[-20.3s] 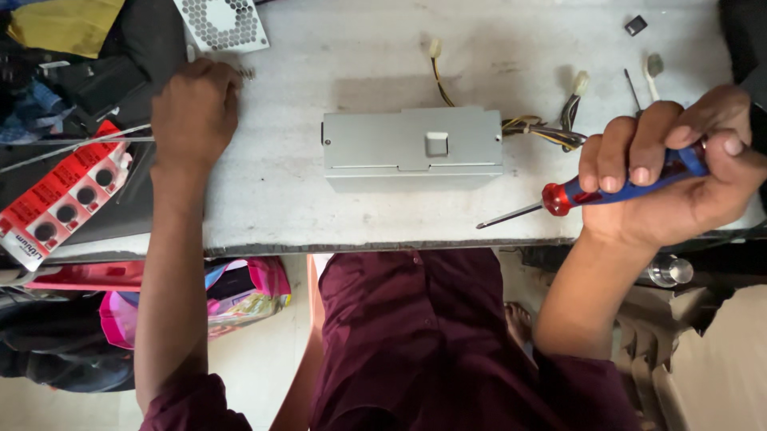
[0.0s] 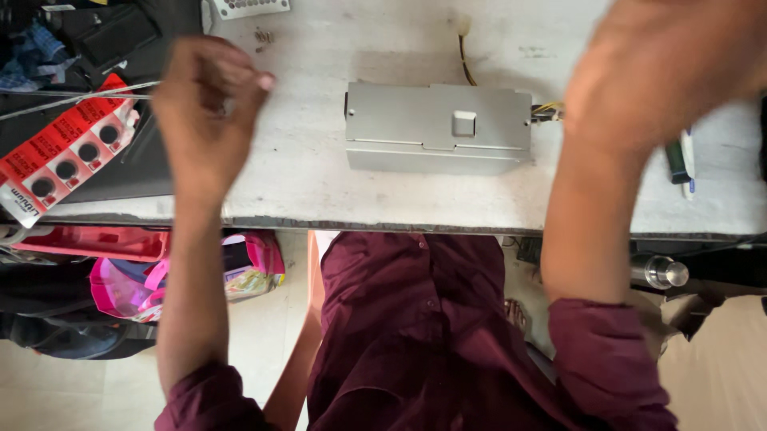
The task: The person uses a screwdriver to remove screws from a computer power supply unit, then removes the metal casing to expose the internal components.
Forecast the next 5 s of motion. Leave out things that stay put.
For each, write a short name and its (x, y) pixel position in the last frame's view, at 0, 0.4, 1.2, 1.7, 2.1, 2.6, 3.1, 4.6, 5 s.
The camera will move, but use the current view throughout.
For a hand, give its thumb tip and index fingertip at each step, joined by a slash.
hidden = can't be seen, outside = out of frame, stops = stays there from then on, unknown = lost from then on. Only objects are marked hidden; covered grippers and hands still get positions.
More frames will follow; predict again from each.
grey metal power supply unit with cables: (437, 126) (437, 126) (437, 126) (437, 126) (437, 126) (442, 127) (448, 154) (439, 112) (434, 118)
blue and red handled screwdriver: hidden (719, 47) (705, 71) (697, 72) (703, 74) (696, 79) (708, 85) stops
left hand: (267, 80)/(243, 68) (232, 41)/(235, 33) (236, 48)/(249, 34) (235, 46)/(252, 25) (365, 76)/(357, 34) (426, 169)/(435, 82) (413, 182)/(440, 109) (414, 160)/(485, 57) (426, 171)/(469, 114)
right hand: outside (708, 104)/(753, 88) (698, 118)/(714, 120) (693, 116)/(707, 124) (698, 119)/(707, 127) (696, 122)/(702, 131) (701, 130)/(710, 135) stops

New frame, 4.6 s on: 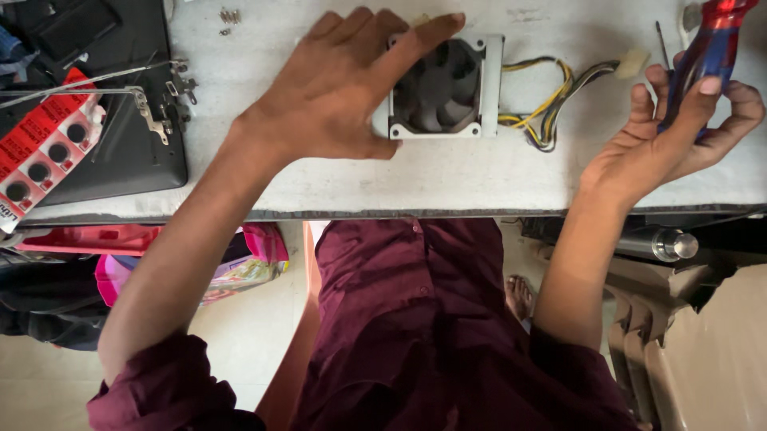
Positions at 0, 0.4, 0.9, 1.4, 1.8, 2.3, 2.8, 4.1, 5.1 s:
grey metal power supply unit with cables: (413, 90) (411, 98) (408, 118) stops
blue and red handled screwdriver: (719, 34) (722, 37) (705, 28) (648, 112) (697, 83) (661, 56) (651, 39) (574, 48) (576, 50)
left hand: (391, 144)/(451, 25) (405, 155)/(442, 91) (429, 166)/(429, 129) (421, 163)/(427, 130) (416, 161)/(424, 130) (404, 156)/(423, 131) (404, 157)/(423, 129) (407, 157)/(426, 129) (411, 158)/(427, 131)
right hand: (708, 89)/(726, 92) (712, 89)/(722, 97) (711, 86)/(724, 85) outside/(760, 54) outside outside/(765, 11) outside/(762, 5) (699, 24)/(657, 40) (694, 27)/(665, 40)

